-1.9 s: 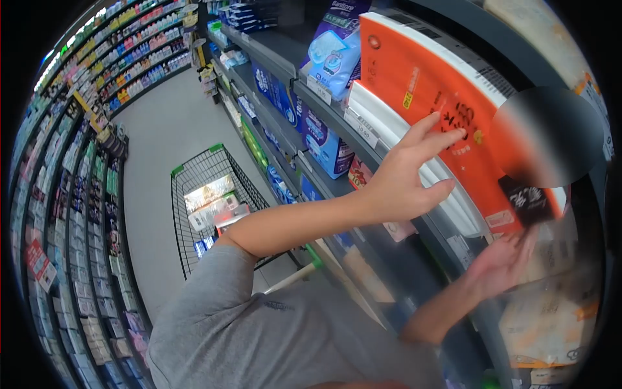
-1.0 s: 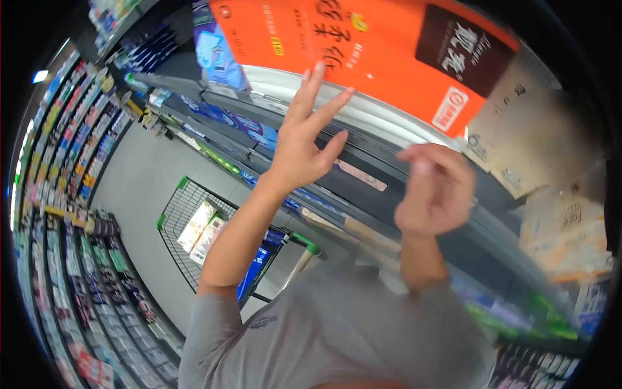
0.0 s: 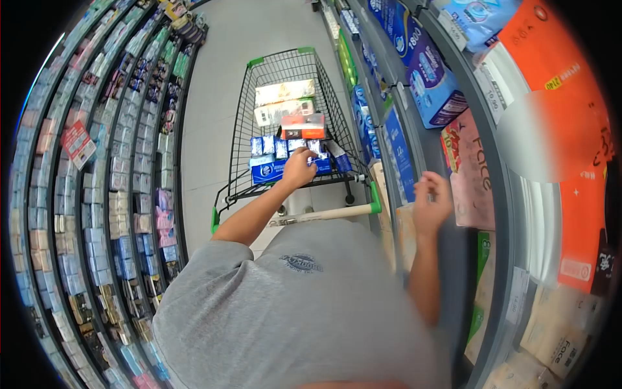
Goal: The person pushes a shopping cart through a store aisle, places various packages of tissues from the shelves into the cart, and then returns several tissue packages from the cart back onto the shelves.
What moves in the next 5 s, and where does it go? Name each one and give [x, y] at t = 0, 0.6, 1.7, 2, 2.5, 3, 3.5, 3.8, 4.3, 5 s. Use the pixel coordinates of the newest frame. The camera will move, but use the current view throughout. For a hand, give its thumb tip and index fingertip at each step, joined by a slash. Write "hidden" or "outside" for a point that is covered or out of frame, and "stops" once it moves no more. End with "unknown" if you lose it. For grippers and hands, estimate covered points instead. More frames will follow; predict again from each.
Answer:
shopping cart with green trim: [290, 136] [282, 136] [277, 111] [274, 107] [279, 88] [278, 54] [280, 40] [277, 34] [264, 25] [262, 15]
orange and white tissue pack: [303, 126] [303, 126] [299, 118] [299, 113] [298, 94] [289, 71] [289, 60] [289, 56] [281, 42] [279, 27]
left hand: [313, 164]/[315, 156] [287, 176]/[288, 174] [298, 129]/[300, 127] [296, 126]/[300, 123] [294, 113]/[297, 103] [287, 87]/[285, 80] [290, 76]/[289, 67] [290, 72]/[290, 72] [281, 53]/[281, 54] [276, 23]/[273, 28]
right hand: [423, 181]/[424, 175] [359, 191]/[359, 189] [356, 175]/[356, 175] [360, 165]/[359, 165] [366, 131]/[366, 130] [351, 96]/[353, 95] [339, 82]/[342, 83] [337, 70]/[340, 72] [321, 53]/[323, 54] [305, 46]/[306, 47]

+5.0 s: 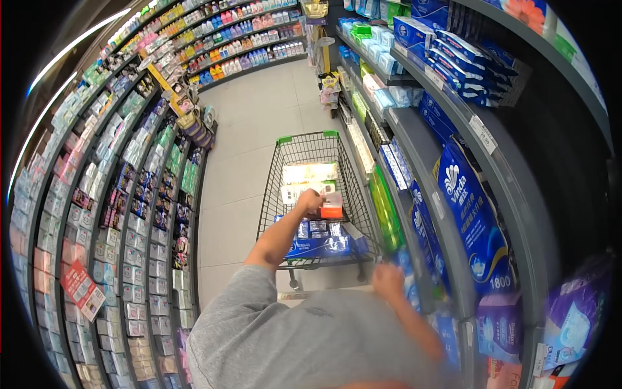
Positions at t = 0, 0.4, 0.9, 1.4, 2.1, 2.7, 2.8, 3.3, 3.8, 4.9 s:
shopping cart with green trim: [313, 204] [361, 195] [361, 195] [361, 195] [361, 195] [361, 195] [361, 195] [361, 195] [361, 195] [315, 211]
orange and white tissue pack: [328, 205] [338, 218] [346, 223] [329, 222] [384, 141] [548, 196] stops
left hand: [325, 201]/[320, 206] [347, 224]/[339, 230] [346, 252]/[345, 246] [335, 231]/[349, 231] [349, 133]/[377, 120] [530, 151]/[550, 174] [543, 165]/[556, 187] [559, 231]/[560, 235] [537, 209]/[541, 205] [288, 255]/[287, 259]
right hand: [376, 273]/[378, 273] [366, 241]/[369, 216] [351, 235]/[355, 232] [339, 230]/[346, 228] [489, 238]/[498, 238] [579, 283]/[584, 283] [582, 276]/[584, 274] [544, 249]/[564, 246] [540, 232]/[553, 229] [572, 240]/[574, 237]

